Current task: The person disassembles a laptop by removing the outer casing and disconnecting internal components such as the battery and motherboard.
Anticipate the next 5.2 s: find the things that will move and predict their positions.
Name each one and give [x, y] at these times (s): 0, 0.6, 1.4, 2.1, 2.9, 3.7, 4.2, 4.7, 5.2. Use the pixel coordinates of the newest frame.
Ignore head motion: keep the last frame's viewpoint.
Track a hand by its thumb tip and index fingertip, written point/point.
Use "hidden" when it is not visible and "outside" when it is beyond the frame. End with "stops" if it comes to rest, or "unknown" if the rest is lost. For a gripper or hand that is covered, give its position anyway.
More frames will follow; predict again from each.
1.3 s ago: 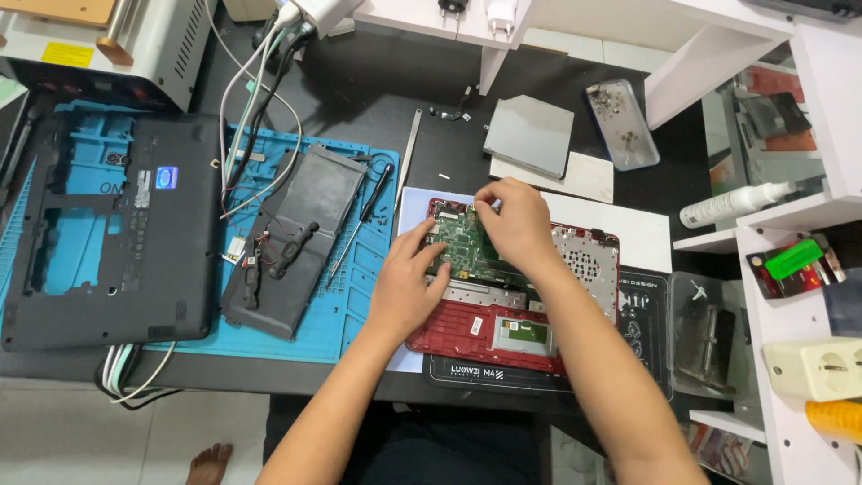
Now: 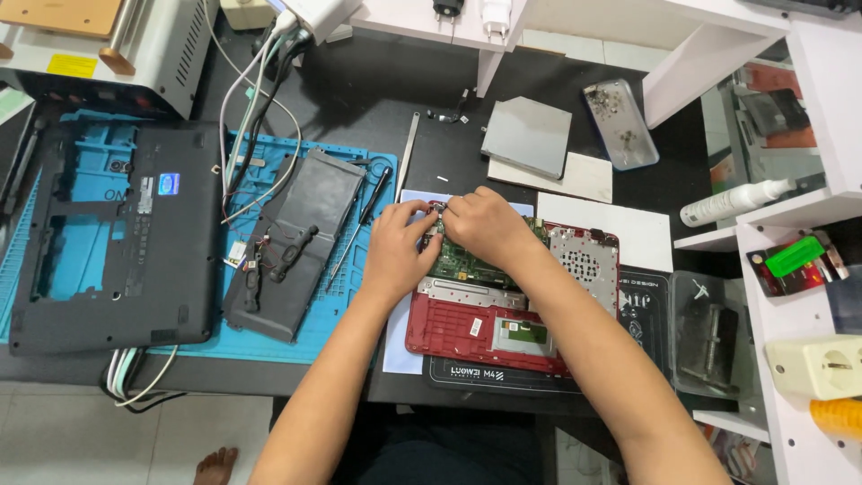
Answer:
left hand: [437, 238]/[435, 216] [436, 239]/[434, 216] [441, 239]/[436, 219] [444, 238]/[440, 219] [444, 237]/[441, 216] [445, 236]/[444, 220] [433, 239]/[430, 213] [438, 291]/[424, 262] [447, 291]/[432, 266]
right hand: [453, 224]/[461, 226] [454, 223]/[452, 219] [458, 240]/[462, 231] [460, 232]/[462, 226] [457, 237]/[461, 226] [458, 236]/[464, 226] [478, 225]/[487, 213] [542, 288]/[561, 266] [533, 290]/[552, 260]

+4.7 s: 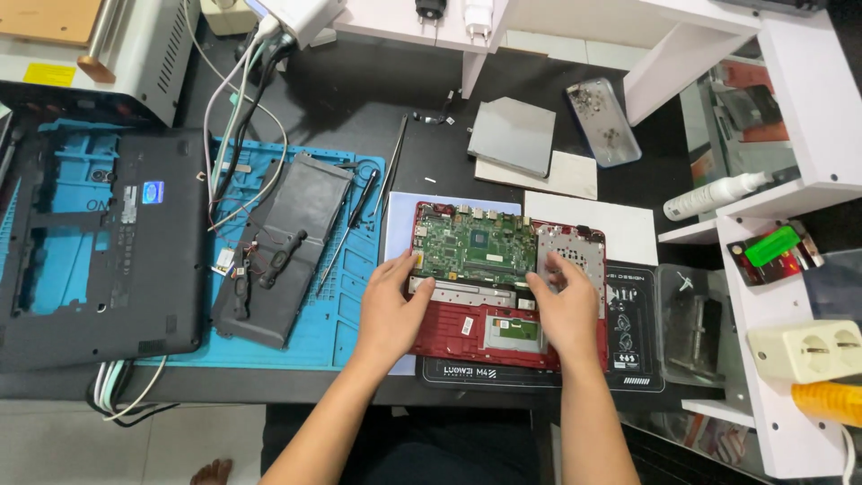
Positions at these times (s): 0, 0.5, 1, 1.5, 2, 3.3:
left hand: [429, 283]/[414, 255] [437, 282]/[422, 258] [425, 277]/[423, 261] [433, 285]/[427, 270] [413, 258]/[409, 249] [414, 264]/[426, 251]
right hand: [531, 277]/[550, 255] [523, 280]/[541, 250] [538, 272]/[553, 242] [540, 271]/[545, 253] [535, 270]/[544, 254] [562, 272]/[565, 253]

